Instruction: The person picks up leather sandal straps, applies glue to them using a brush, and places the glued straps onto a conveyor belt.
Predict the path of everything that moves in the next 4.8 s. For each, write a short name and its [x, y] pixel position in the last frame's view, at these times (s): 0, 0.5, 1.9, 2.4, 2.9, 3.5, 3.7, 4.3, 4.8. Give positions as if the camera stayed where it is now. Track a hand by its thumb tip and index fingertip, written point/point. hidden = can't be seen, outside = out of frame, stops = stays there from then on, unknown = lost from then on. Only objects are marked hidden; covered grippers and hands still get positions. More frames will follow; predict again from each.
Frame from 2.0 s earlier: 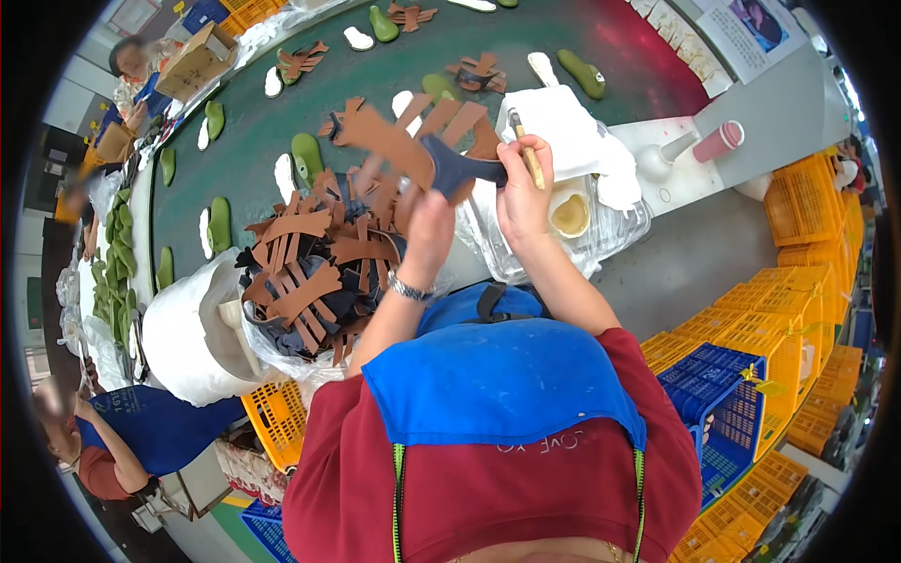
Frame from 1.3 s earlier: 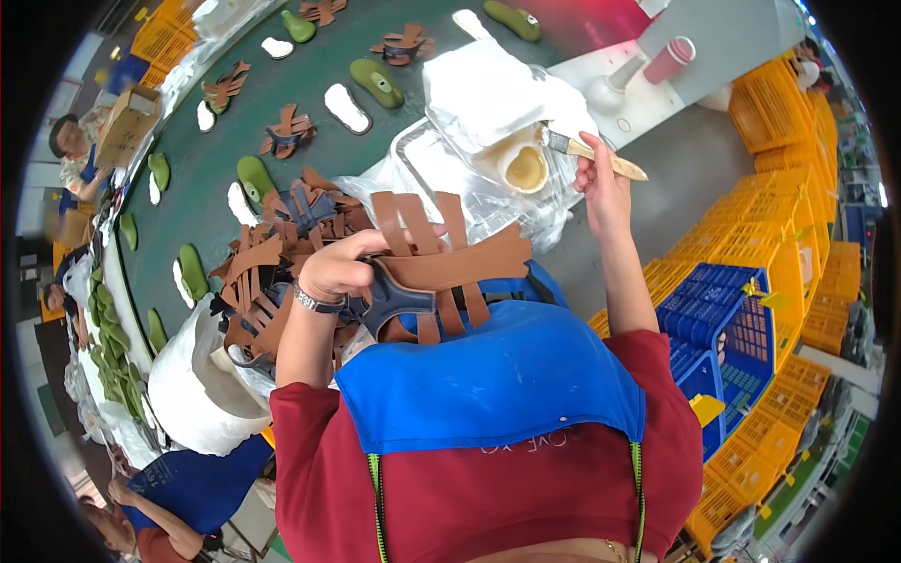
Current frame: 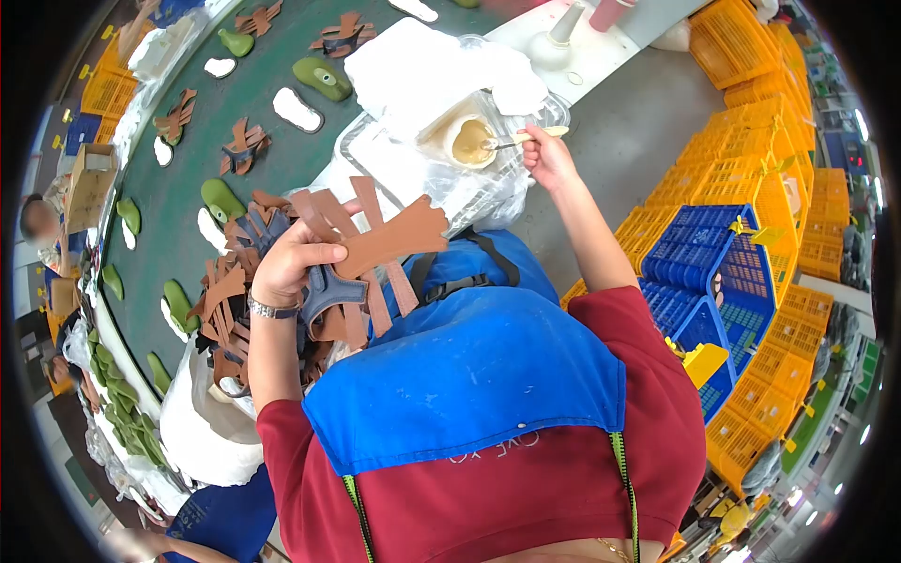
wooden-handled glue brush: [525, 137] [495, 116] [421, 94] [418, 73] [403, 62] [295, 140] [254, 178] [339, 93] [382, 107]
brown and navy leather sandal strap: [366, 253] [382, 265] [398, 273] [395, 272] [392, 277] [298, 275] [280, 314] [292, 275] [321, 254]
left hand: [344, 252]/[356, 207] [366, 259]/[387, 208] [394, 238]/[407, 228] [375, 206]/[397, 188] [370, 209]/[397, 197] [265, 285]/[291, 251] [239, 343]/[286, 285] [282, 272]/[285, 204] [307, 266]/[321, 193]
right hand: [528, 127]/[523, 134] [500, 92]/[479, 108] [398, 104]/[398, 108] [399, 56]/[401, 79] [392, 51]/[386, 68] [300, 184]/[293, 144] [275, 220]/[258, 185] [344, 80]/[327, 85] [361, 91]/[362, 114]

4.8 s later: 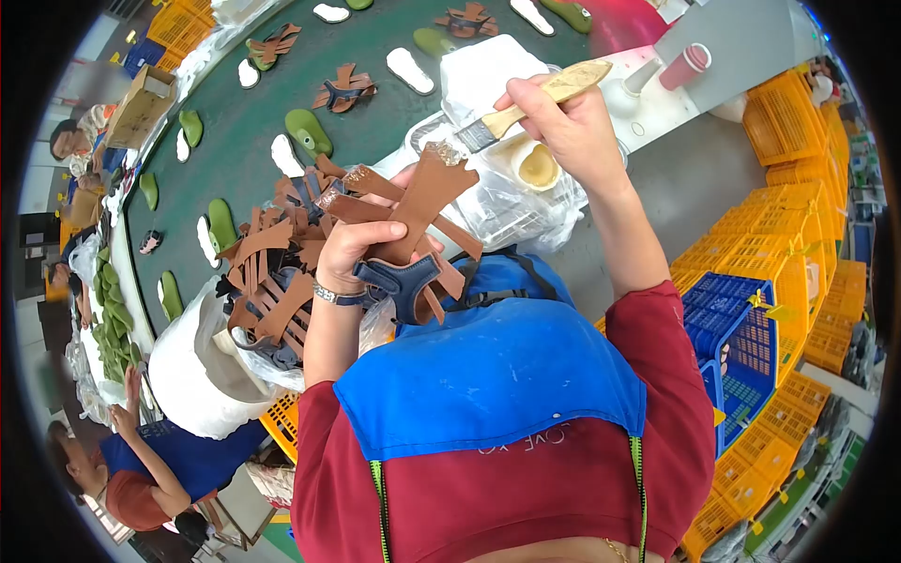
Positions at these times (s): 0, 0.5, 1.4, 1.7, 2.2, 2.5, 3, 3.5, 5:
wooden-handled glue brush: [524, 107] [554, 125] [555, 129] [543, 134] [506, 143] [497, 136] [557, 119] [564, 117] [564, 100]
brown and navy leather sandal strap: [411, 225] [406, 210] [408, 192] [409, 192] [404, 170] [396, 156] [385, 138] [378, 127] [365, 136]
left hand: [401, 231]/[421, 168] [400, 216]/[408, 154] [392, 181]/[425, 155] [382, 182]/[414, 154] [366, 161]/[405, 138] [397, 206]/[422, 151] [411, 191]/[418, 137] [397, 188]/[408, 134] [403, 167]/[415, 148]
right hand: [513, 86]/[501, 107] [543, 111]/[533, 128] [567, 107]/[547, 121] [532, 122]/[525, 128] [477, 156]/[493, 135] [468, 140]/[485, 126] [560, 114]/[550, 106] [565, 110]/[552, 104] [556, 90]/[549, 92]

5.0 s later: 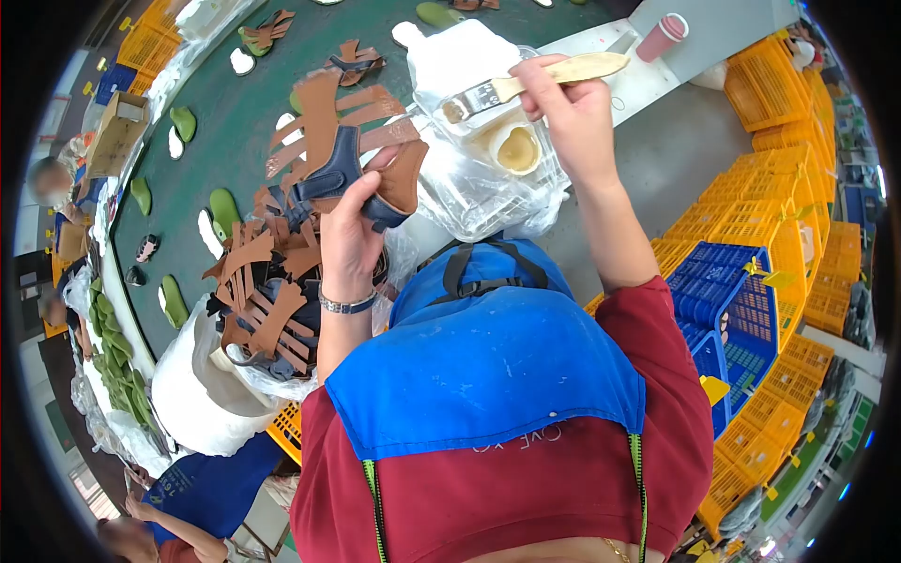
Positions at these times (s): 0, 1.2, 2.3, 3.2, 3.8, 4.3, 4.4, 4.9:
wooden-handled glue brush: [532, 83] [524, 125] [590, 107] [446, 56] [526, 64] [532, 86] [520, 87] [454, 88]
brown and navy leather sandal strap: [327, 144] [348, 140] [281, 111] [419, 206] [305, 120] [252, 142] stops
brown and navy leather sandal strap: [245, 255] [245, 255] [245, 255] [245, 255] [245, 255] [245, 255] [245, 261] [192, 271]
left hand: [368, 171]/[380, 149] [389, 170]/[385, 155] [204, 132]/[194, 114] [372, 124]/[386, 107] [225, 143]/[235, 145] [222, 235]/[212, 216] [239, 259]/[219, 238] [186, 286]/[176, 277]
right hand: [523, 72]/[515, 76] [510, 121]/[504, 123] [601, 97]/[582, 95] [426, 60]/[432, 50] [516, 55]/[510, 56] [529, 75]/[524, 77] [516, 74]/[511, 77] [450, 78]/[439, 78]

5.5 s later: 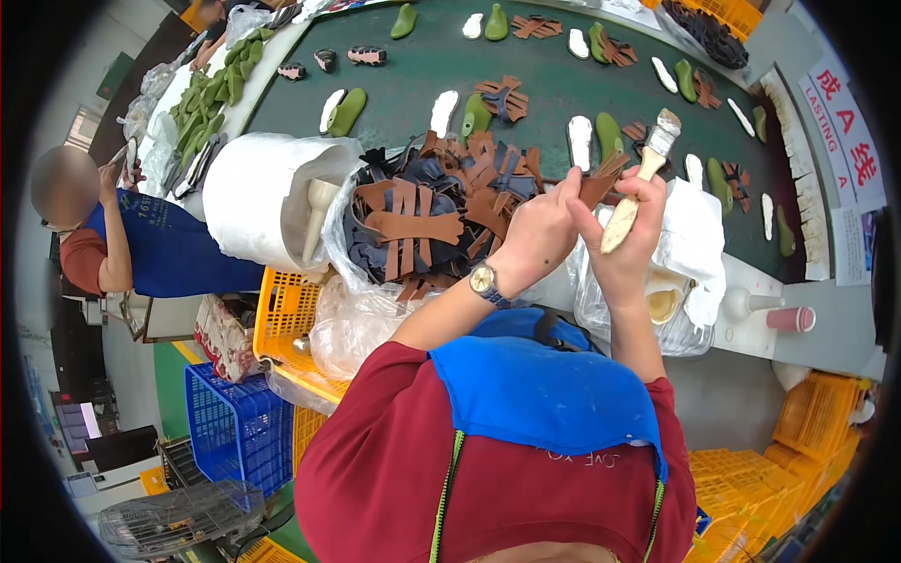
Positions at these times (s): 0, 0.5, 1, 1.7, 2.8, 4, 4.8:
wooden-handled glue brush: [641, 180] [674, 165] [691, 219] [686, 319] [729, 317] [699, 282] [713, 271]
brown and navy leather sandal strap: [594, 190] [553, 230] [595, 235] [589, 321] [605, 308] [607, 327] [588, 325]
left hand: [579, 212]/[575, 170] [512, 148]/[575, 173] [578, 231]/[596, 222] [588, 305]/[604, 312] [612, 294]/[631, 291] [630, 314]/[638, 315] [621, 287]/[625, 296]
right hand: [583, 197]/[621, 187] [642, 188]/[673, 178] [660, 222]/[679, 221] [691, 309]/[683, 317] [745, 313]/[732, 307] [690, 279]/[685, 275] [715, 262]/[703, 257]

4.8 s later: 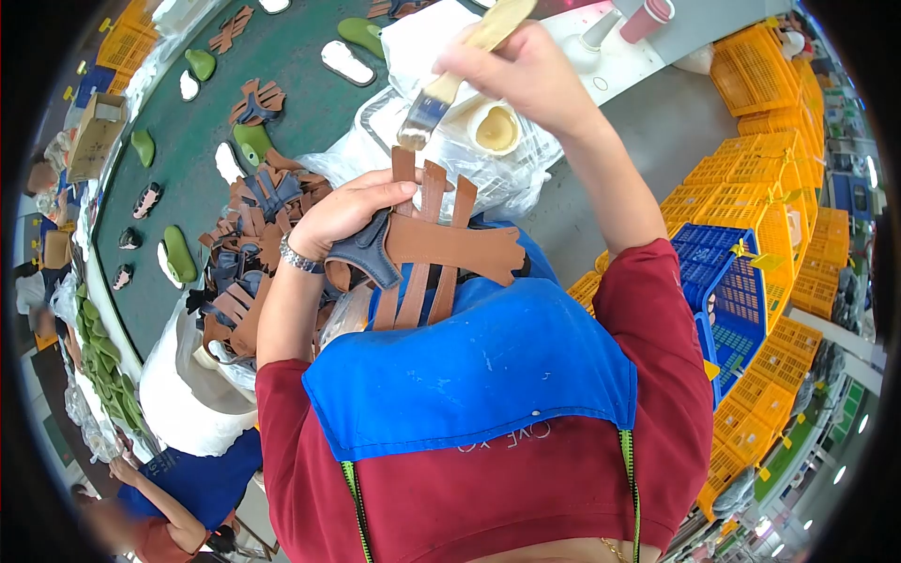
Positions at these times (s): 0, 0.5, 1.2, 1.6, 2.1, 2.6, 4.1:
wooden-handled glue brush: [462, 68] [504, 40] [419, 86] [448, 74] [487, 100] [482, 94] [478, 80]
brown and navy leather sandal strap: [429, 243] [410, 213] [364, 198] [373, 218] [356, 210] [352, 208] [293, 191]
left hand: [411, 184]/[434, 180] [371, 162]/[398, 160] [359, 200]/[376, 168] [360, 230]/[377, 164] [346, 218]/[362, 165] [342, 220]/[353, 159] [271, 207]/[298, 175]
right hand: [446, 59]/[438, 68] [500, 30]/[482, 33] [400, 106]/[401, 80] [439, 51]/[433, 70] [468, 89]/[461, 100] [483, 63]/[462, 86] [505, 75]/[488, 72]

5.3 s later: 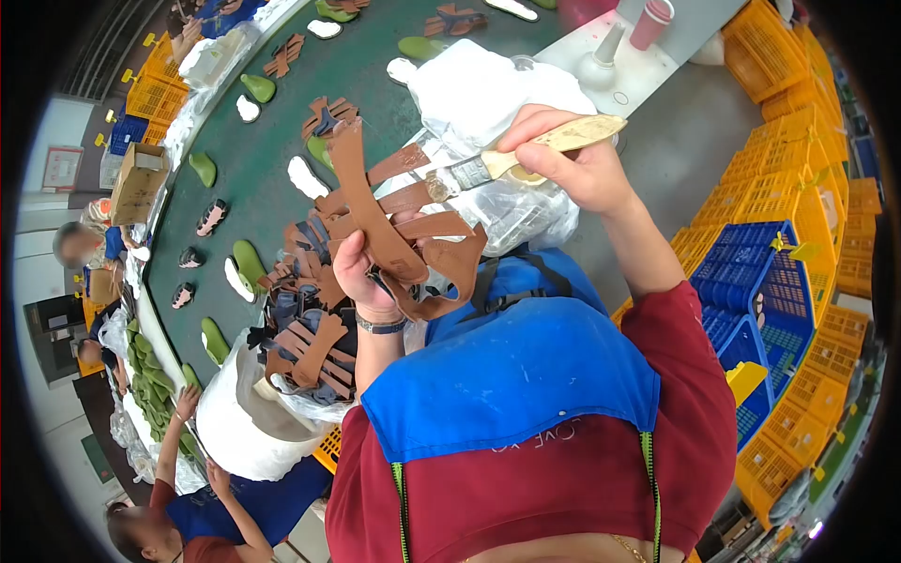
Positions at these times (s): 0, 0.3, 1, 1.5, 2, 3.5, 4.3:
wooden-handled glue brush: [524, 153] [526, 143] [497, 132] [539, 105] [475, 139] [547, 96] [377, 183]
brown and navy leather sandal strap: [373, 218] [367, 226] [361, 220] [361, 208] [384, 209] [385, 226] [317, 297]
left hand: [348, 236]/[382, 202] [341, 239]/[368, 203] [339, 235]/[373, 184] [339, 226]/[367, 183] [360, 223]/[405, 178] [374, 253]/[379, 177] [299, 365]/[312, 290]
right hand: [522, 151]/[508, 147] [519, 142]/[507, 135] [493, 135]/[482, 128] [530, 124]/[520, 96] [460, 157]/[455, 138] [549, 63]/[525, 88] [373, 221]/[365, 189]

